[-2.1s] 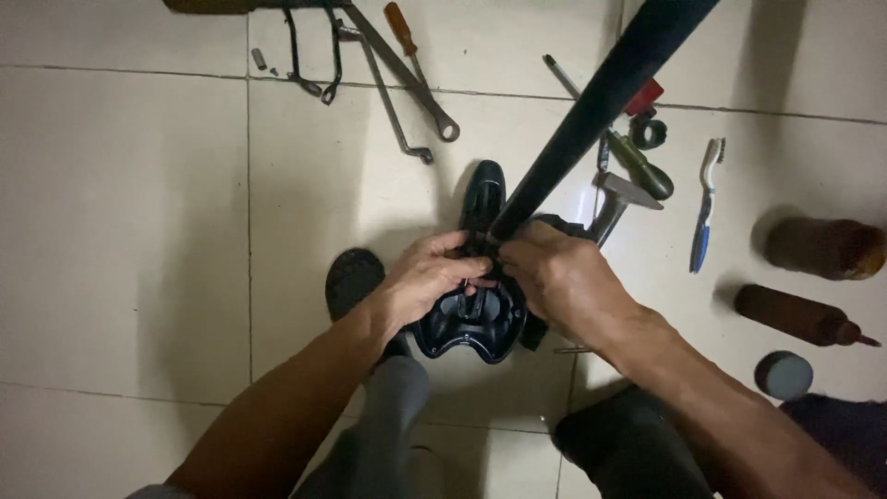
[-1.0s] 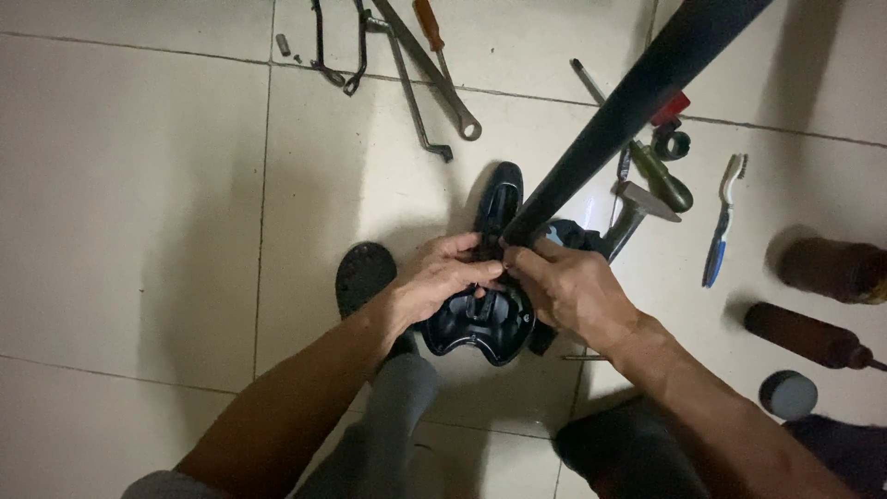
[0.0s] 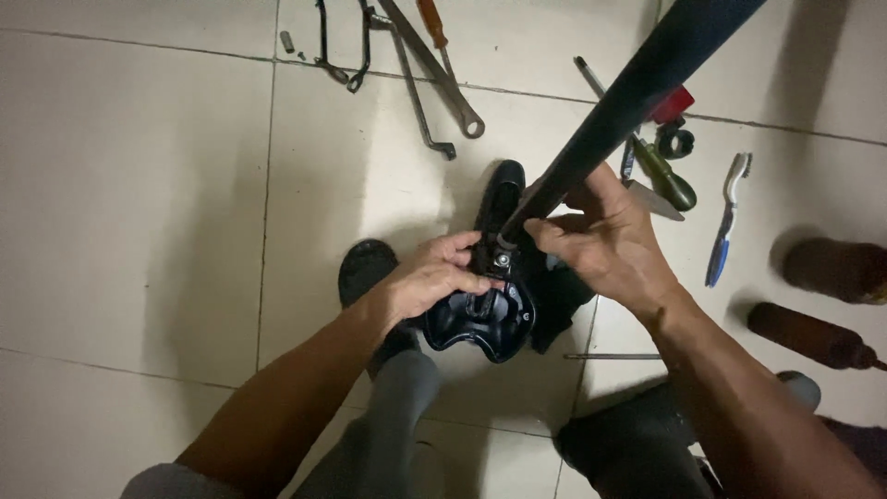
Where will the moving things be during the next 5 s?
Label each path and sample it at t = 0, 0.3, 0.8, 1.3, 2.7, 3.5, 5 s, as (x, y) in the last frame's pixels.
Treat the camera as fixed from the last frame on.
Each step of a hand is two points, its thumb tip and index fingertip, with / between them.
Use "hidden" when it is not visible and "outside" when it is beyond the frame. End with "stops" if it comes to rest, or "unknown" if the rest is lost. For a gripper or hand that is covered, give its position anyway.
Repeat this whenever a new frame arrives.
black bicycle seat post: (617, 111) (583, 111) (582, 110) (562, 110) (563, 86) (575, 103) (597, 104)
long metal hex key: (619, 356) (619, 356) (619, 356) (619, 356) (619, 356) (619, 356) (590, 255)
left hand: (476, 288)/(496, 244) (497, 280)/(480, 234) (496, 278)/(481, 237) (503, 253)/(492, 242) (513, 229)/(491, 222) (499, 235)/(489, 221) (498, 233)/(495, 219)
right hand: (535, 234)/(537, 184) (525, 232)/(525, 184) (525, 230)/(523, 185) (523, 236)/(513, 153) (517, 222)/(523, 179) (581, 305)/(580, 283) (535, 262)/(531, 250)

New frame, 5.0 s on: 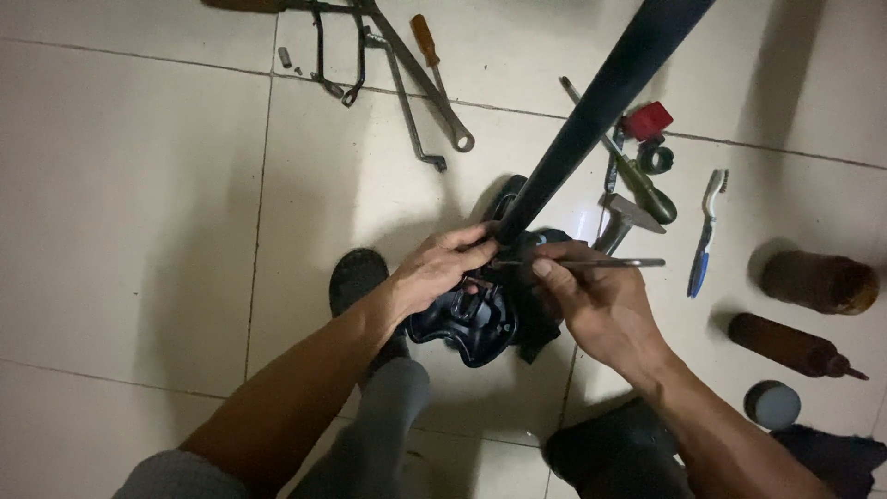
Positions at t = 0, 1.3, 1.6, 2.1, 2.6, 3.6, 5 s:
black bicycle seat post: (589, 118) (611, 115) (566, 117) (644, 134) (647, 136) (638, 124) (591, 115)
long metal hex key: (585, 262) (544, 253) (557, 230) (573, 221) (563, 230) (568, 219) (543, 219)
left hand: (494, 241)/(492, 228) (499, 241)/(494, 228) (496, 237)/(486, 232) (494, 234)/(489, 236) (483, 223)/(482, 224) (478, 223)/(470, 246) (476, 246)/(465, 240)
right hand: (533, 268)/(528, 258) (497, 260)/(506, 261) (495, 249)/(511, 244) (510, 241)/(514, 242) (507, 245)/(509, 245) (511, 241)/(511, 241) (486, 241)/(488, 246)

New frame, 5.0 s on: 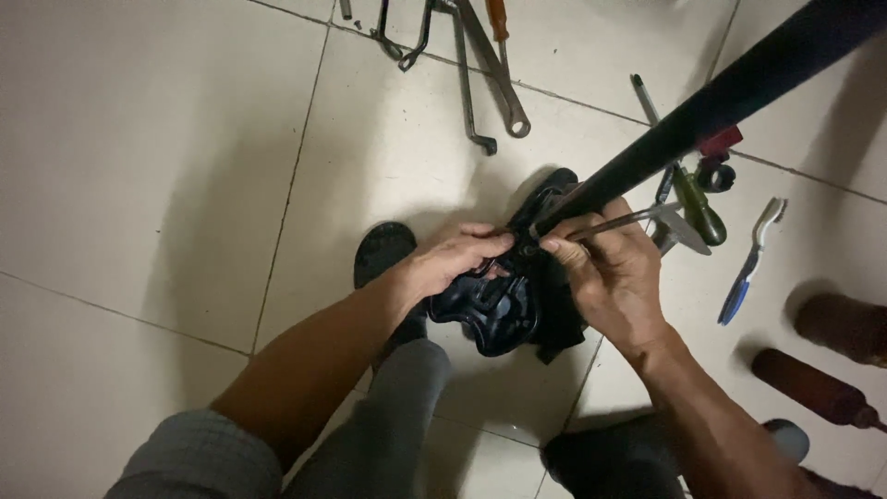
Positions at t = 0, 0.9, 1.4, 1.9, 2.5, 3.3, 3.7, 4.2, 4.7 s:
black bicycle seat post: (686, 125) (654, 121) (653, 119) (656, 115) (626, 110) (634, 114) (637, 113) (662, 115) (683, 121)
long metal hex key: (610, 225) (601, 235) (599, 233) (583, 230) (588, 221) (576, 237) (580, 236) (577, 230) (587, 231)
left hand: (512, 240)/(495, 232) (512, 249)/(500, 241) (525, 280)/(509, 236) (524, 274)/(516, 236) (529, 275)/(517, 234) (555, 277)/(525, 236) (525, 278)/(541, 247) (542, 286)/(522, 252) (550, 285)/(540, 249)
right hand: (542, 238)/(545, 244) (534, 245)/(538, 249) (533, 248)/(540, 248) (526, 248)/(533, 245) (540, 241)/(539, 237) (519, 250)/(530, 242) (529, 250)/(526, 240) (524, 247)/(533, 236) (533, 254)/(537, 247)

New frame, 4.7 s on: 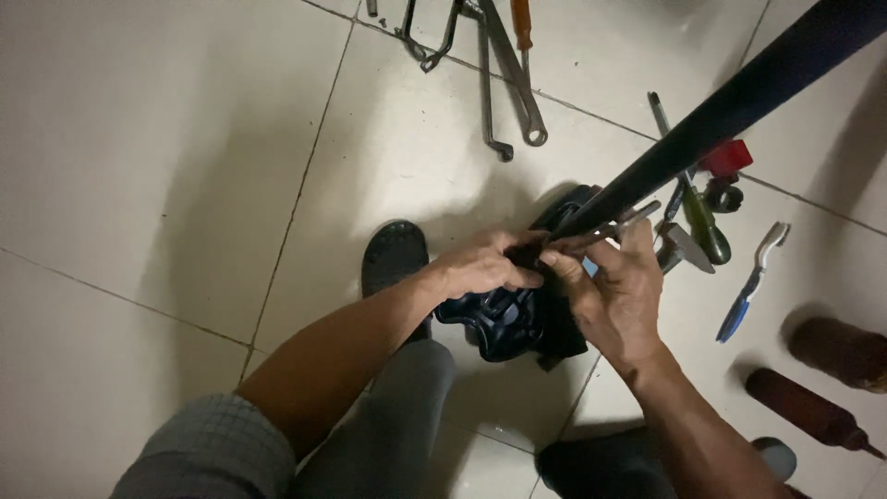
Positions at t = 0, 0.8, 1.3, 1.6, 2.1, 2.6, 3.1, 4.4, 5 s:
black bicycle seat post: (707, 128) (709, 122) (700, 121) (695, 119) (700, 120) (705, 124) (699, 119) (690, 120) (669, 125)
long metal hex key: (603, 233) (584, 241) (598, 217) (604, 213) (584, 232) (595, 247) (594, 245) (588, 236) (724, 237)
left hand: (559, 285)/(548, 250) (555, 285)/(541, 252) (548, 279)/(539, 242) (554, 281)/(538, 249) (558, 287)/(536, 255) (561, 289)/(535, 242) (561, 283)/(533, 244) (550, 284)/(539, 256) (547, 280)/(532, 239)
right hand: (547, 253)/(553, 246) (540, 260)/(554, 254) (537, 257)/(563, 258) (553, 240)/(588, 242) (536, 243)/(552, 246) (550, 260)/(556, 260) (545, 260)/(548, 252) (539, 254)/(542, 243) (665, 211)/(644, 205)

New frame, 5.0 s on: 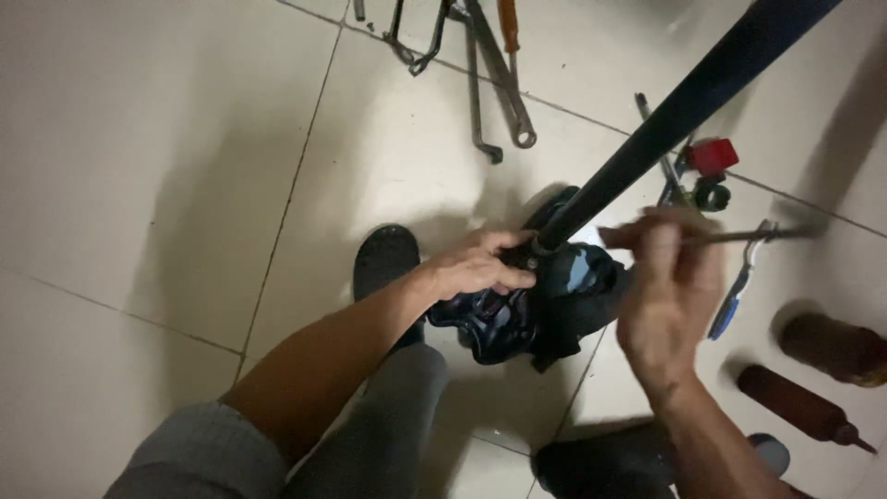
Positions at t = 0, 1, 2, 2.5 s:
black bicycle seat post: (665, 128) (741, 175) (734, 200) (686, 222)
long metal hex key: (721, 237) (727, 196) (720, 217) hidden
left hand: (545, 281)/(531, 241) (513, 288)/(538, 247) (523, 261)/(537, 238) (523, 250)/(530, 221)
right hand: (662, 212)/(641, 206) (680, 201)/(678, 204) (695, 205)/(688, 207) (628, 252)/(629, 263)

